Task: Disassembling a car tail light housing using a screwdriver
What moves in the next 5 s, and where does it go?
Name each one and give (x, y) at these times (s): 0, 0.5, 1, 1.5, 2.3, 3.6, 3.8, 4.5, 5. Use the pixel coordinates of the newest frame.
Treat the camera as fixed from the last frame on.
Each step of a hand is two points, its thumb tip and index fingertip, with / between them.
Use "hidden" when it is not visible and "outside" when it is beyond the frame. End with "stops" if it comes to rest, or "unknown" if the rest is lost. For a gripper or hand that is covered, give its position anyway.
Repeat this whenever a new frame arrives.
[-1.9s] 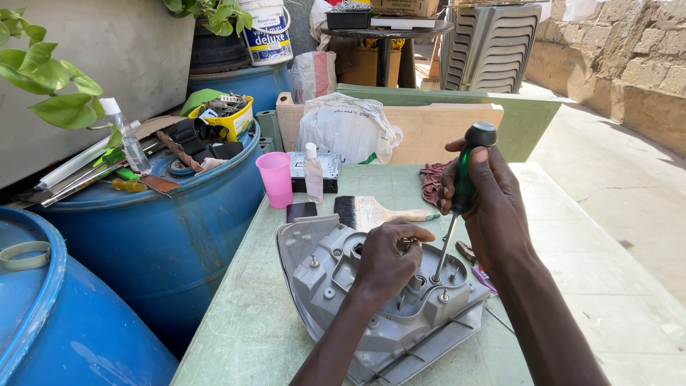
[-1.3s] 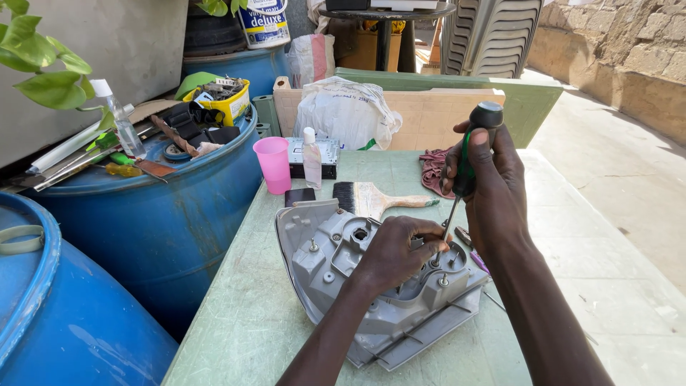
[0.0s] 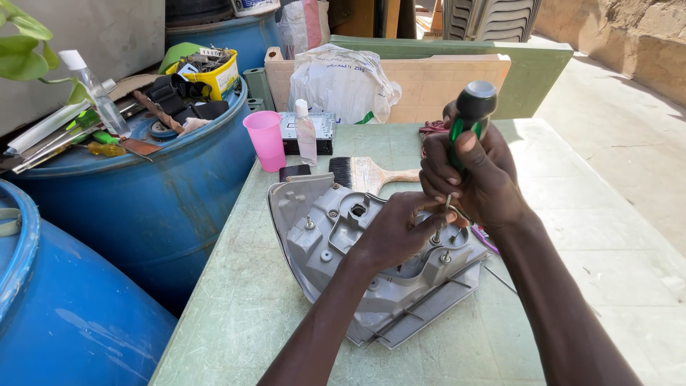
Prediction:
green and black screwdriver: (457, 166) (451, 166) (443, 163) (452, 164) (448, 160) (452, 161) (451, 161) (441, 165) (436, 162)
left hand: (454, 217)/(461, 219) (446, 205)/(456, 219) (449, 212)/(458, 208) (451, 210)/(451, 214) (452, 216)/(449, 216) (449, 212)/(453, 208) (442, 209)/(454, 208) (455, 218)/(437, 220) (445, 207)/(446, 217)
right hand: (467, 133)/(436, 121) (492, 111)/(424, 156) (483, 97)/(422, 113) (462, 106)/(471, 91) (485, 92)/(462, 99) (439, 107)/(429, 122) (459, 106)/(430, 85) (445, 127)/(451, 118) (475, 95)/(420, 113)

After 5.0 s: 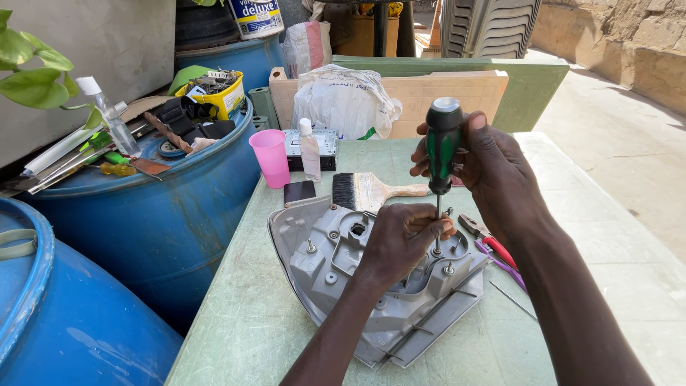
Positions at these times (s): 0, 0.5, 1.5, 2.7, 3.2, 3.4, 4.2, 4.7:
green and black screwdriver: (439, 178) (359, 184) (354, 187) (389, 176) (415, 148) (413, 148) (316, 175) (319, 172)
left hand: (450, 222)/(451, 232) (416, 193)/(427, 196) (400, 190)/(413, 193) (425, 198)/(432, 224) (330, 168)/(328, 145) (259, 202)/(285, 185) (303, 246)/(302, 210) (304, 251)/(308, 218)
right hand: (476, 116)/(423, 132) (454, 226)/(451, 238) (435, 249)/(428, 245) (370, 149)/(359, 130) (418, 99)/(411, 66) (429, 90)/(444, 59) (337, 96)/(309, 123) (338, 91)/(311, 118)

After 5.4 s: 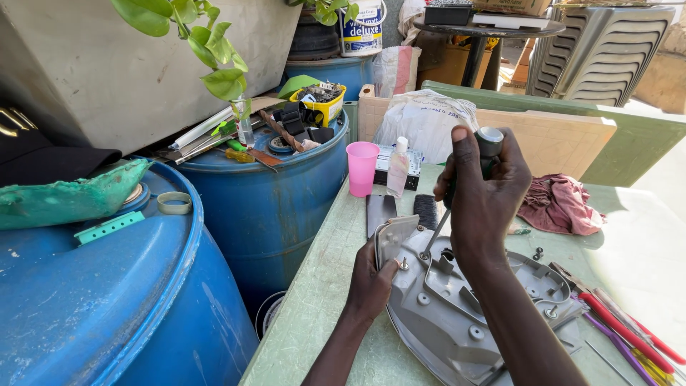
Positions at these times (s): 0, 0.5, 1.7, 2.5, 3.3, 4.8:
green and black screwdriver: (454, 195) (455, 185) (445, 185) (446, 182) (447, 185) (434, 185)
left hand: (397, 264)/(406, 239) (394, 265)/(401, 246) (393, 268)/(402, 251) (388, 270)/(397, 252) (393, 270)/(402, 249) (409, 218)/(419, 188)
right hand: (461, 127)/(468, 159) (482, 126)/(463, 125) (490, 105)/(440, 139) (503, 106)/(441, 117) (449, 112)/(457, 111) (471, 98)/(425, 135)

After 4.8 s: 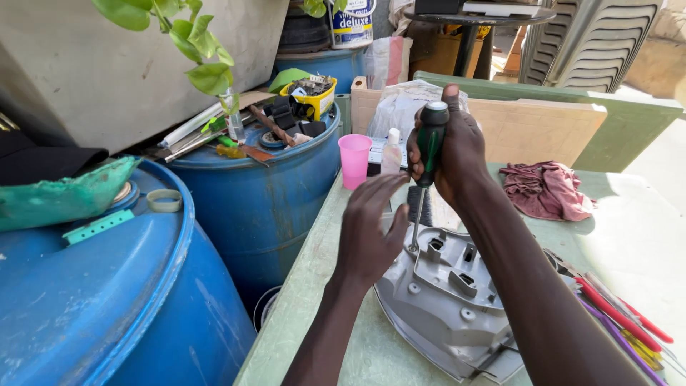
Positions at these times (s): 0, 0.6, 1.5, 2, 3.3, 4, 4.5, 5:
green and black screwdriver: (426, 175) (435, 180) (444, 183) (421, 179) (410, 184) (453, 161) (446, 163) (446, 159)
left hand: (401, 208)/(411, 177) (437, 199)/(429, 204) (432, 215)/(445, 206) (422, 212)/(423, 207) (419, 215)/(420, 212) (386, 210)/(391, 189) (396, 236)/(408, 209) (394, 240)/(409, 211)
right hand: (460, 86)/(416, 125) (424, 152)/(430, 137) (403, 172)/(407, 158) (400, 185)/(414, 178) (422, 165)/(400, 151) (464, 112)/(478, 123) (455, 121)/(466, 130) (444, 121)/(466, 117)

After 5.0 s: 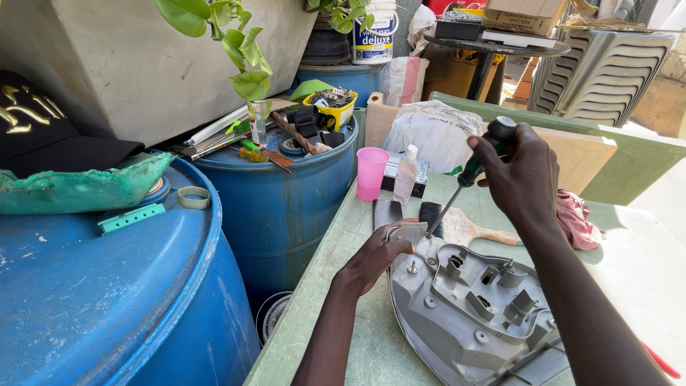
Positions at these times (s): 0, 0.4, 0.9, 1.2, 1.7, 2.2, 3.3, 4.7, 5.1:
green and black screwdriver: (468, 176) (466, 174) (477, 191) (510, 192) (600, 203) (566, 206) (537, 206) (545, 203) (536, 197)
gray tail light housing: (480, 311) (482, 308) (498, 338) (518, 344) (503, 342) (501, 341) (502, 339) stops
left hand: (412, 249)/(426, 223) (407, 241)/(426, 222) (445, 261)/(468, 252) (454, 262)/(477, 251) (458, 236)/(426, 261) (458, 233)/(446, 242) (459, 237)/(452, 243) stops
right hand: (470, 139)/(490, 138) (454, 129)/(498, 145) (454, 144)/(482, 147) (499, 136)/(512, 146) (654, 129)/(623, 162) (642, 133)/(580, 166) (557, 125)/(545, 157) (612, 131)/(540, 136) (591, 122)/(546, 140)

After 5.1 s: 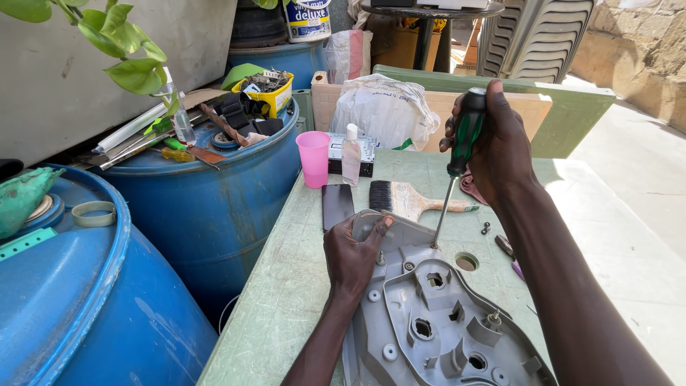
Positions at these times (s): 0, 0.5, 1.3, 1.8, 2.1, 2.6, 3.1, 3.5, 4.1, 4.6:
green and black screwdriver: (457, 166) (452, 171) (465, 170) (458, 171) (470, 169) (462, 168) (469, 174) (474, 169) (468, 171) (485, 155)
right hand: (497, 82)/(460, 106) (462, 89)/(465, 90) (497, 85)/(486, 93) (518, 75)/(466, 87) (490, 90)/(478, 103) (508, 93)/(464, 107) (508, 105)/(461, 104) (500, 100)/(493, 106) (537, 94)/(449, 120) (591, 57)/(477, 83)

